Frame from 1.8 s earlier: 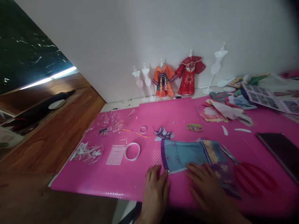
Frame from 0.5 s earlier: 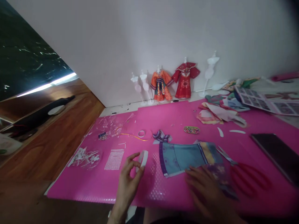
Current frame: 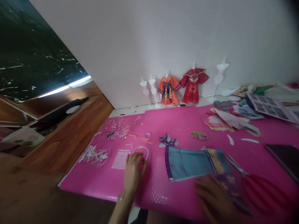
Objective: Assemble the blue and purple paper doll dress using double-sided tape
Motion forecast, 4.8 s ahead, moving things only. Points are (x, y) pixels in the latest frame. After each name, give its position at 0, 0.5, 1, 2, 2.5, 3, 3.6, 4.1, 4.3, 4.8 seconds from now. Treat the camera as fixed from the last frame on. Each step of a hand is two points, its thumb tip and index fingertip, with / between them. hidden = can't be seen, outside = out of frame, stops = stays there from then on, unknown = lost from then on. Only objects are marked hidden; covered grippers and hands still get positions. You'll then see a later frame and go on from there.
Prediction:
large white tape roll: (141, 154) (140, 145) (137, 146) stops
small thin white tape roll: (148, 136) (148, 136) (157, 146) (193, 192) (184, 169) (175, 178) (176, 183) (180, 185) stops
left hand: (144, 161)/(146, 163) (143, 147)/(142, 145) (152, 137)/(150, 133) (192, 201)/(186, 194) (182, 174)/(187, 164) (174, 182)/(177, 172) (175, 187)/(177, 175) (179, 190)/(180, 177) stops
right hand: (203, 197)/(195, 192) (204, 195)/(196, 192) (206, 195)/(197, 189) (213, 203)/(208, 192) (199, 156)/(196, 151) (186, 149)/(185, 152) (181, 149)/(183, 151) (188, 150)/(188, 150) (196, 152)/(195, 147) (201, 149)/(201, 149)

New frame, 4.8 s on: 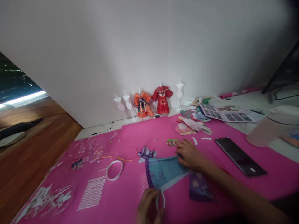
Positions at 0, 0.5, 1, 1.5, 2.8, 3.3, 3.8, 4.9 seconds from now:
small thin white tape roll: (161, 201) (161, 201) (160, 205) (156, 208) (177, 218) (175, 211) (165, 191) (174, 206)
left hand: (161, 207)/(162, 193) (162, 209)/(162, 193) (161, 211)/(160, 196) (158, 217)/(157, 198) outside (172, 223)/outside (165, 197)/(169, 201) (174, 219)/(177, 223)
right hand: (177, 156)/(177, 156) (172, 157)/(172, 157) (165, 160)/(166, 159) (155, 161)/(155, 159) (180, 214)/(184, 213) (187, 201)/(186, 201) (196, 175)/(187, 169) (182, 205)/(180, 204)

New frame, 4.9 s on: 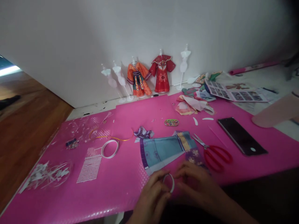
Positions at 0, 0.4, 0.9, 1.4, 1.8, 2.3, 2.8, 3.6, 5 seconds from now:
small thin white tape roll: (169, 183) (173, 188) (169, 177) (168, 152) (169, 153) stops
left hand: (167, 193)/(171, 197) (172, 200)/(174, 203) (171, 184)/(170, 187) (171, 151)/(172, 152) (172, 152)/(172, 153) (172, 152)/(172, 153) (171, 153)/(172, 154) stops
right hand: (177, 182)/(175, 182) (178, 183)/(183, 187) (182, 168)/(186, 172) (185, 145)/(187, 151) (185, 147)/(186, 152) (186, 146)/(188, 152) (186, 146)/(187, 152) (186, 146)/(185, 151) (185, 156)/(178, 154)

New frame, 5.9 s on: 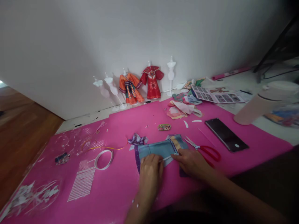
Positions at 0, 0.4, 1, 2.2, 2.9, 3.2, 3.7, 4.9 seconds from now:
small thin white tape roll: (162, 161) (161, 162) (161, 161) (161, 162) (155, 165) (155, 165) (155, 164) (152, 166)
left hand: (160, 162)/(163, 163) (160, 161)/(162, 164) (159, 161)/(162, 163) (160, 162)/(163, 163) (156, 164)/(159, 165) (156, 164)/(159, 165) (156, 164)/(158, 163) (152, 166)/(153, 167)
right hand: (179, 158)/(173, 158) (180, 159)/(174, 158) (179, 160)/(171, 159) (177, 162)/(168, 160) (176, 161)/(169, 161) (175, 162)/(168, 160) (173, 163)/(166, 161) (170, 164)/(164, 163)

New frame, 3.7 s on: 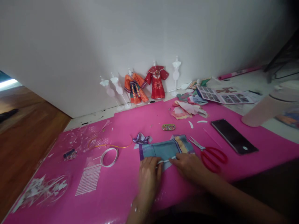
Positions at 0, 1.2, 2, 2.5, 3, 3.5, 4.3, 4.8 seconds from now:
small thin white tape roll: (159, 164) (156, 165) (156, 166) (154, 168) (154, 169) (154, 169) (152, 171) (151, 171)
left hand: (161, 163)/(162, 163) (156, 165)/(158, 166) (156, 166)/(159, 166) (153, 166)/(156, 168) (154, 167)/(156, 169) (153, 167)/(155, 168) (151, 170)/(154, 171) (150, 170)/(154, 172)
right hand: (177, 163)/(170, 161) (174, 164)/(168, 163) (174, 166)/(165, 164) (172, 166)/(166, 165) (173, 166)/(165, 164) (171, 167)/(165, 168) (170, 168)/(162, 167) (169, 169)/(163, 169)

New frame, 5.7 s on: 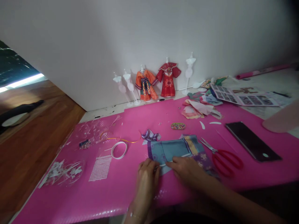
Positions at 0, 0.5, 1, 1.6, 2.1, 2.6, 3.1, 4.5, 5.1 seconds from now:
small thin white tape roll: (158, 168) (156, 168) (156, 170) (154, 172) (155, 171) (154, 171) (154, 171) (154, 174) (153, 174)
left hand: (157, 166)/(161, 169) (155, 168)/(158, 168) (154, 169)/(158, 171) (154, 170)/(155, 170) (154, 170)/(156, 172) (152, 170)/(155, 172) (152, 169)/(155, 172) (151, 171)/(154, 174) (152, 171)/(154, 175)
right hand: (176, 168)/(167, 165) (174, 168)/(168, 168) (173, 169)/(165, 167) (172, 171)/(166, 170) (173, 171)/(163, 168) (168, 171)/(163, 170) (171, 172)/(162, 169) (165, 175)/(160, 173) (171, 169)/(163, 168)

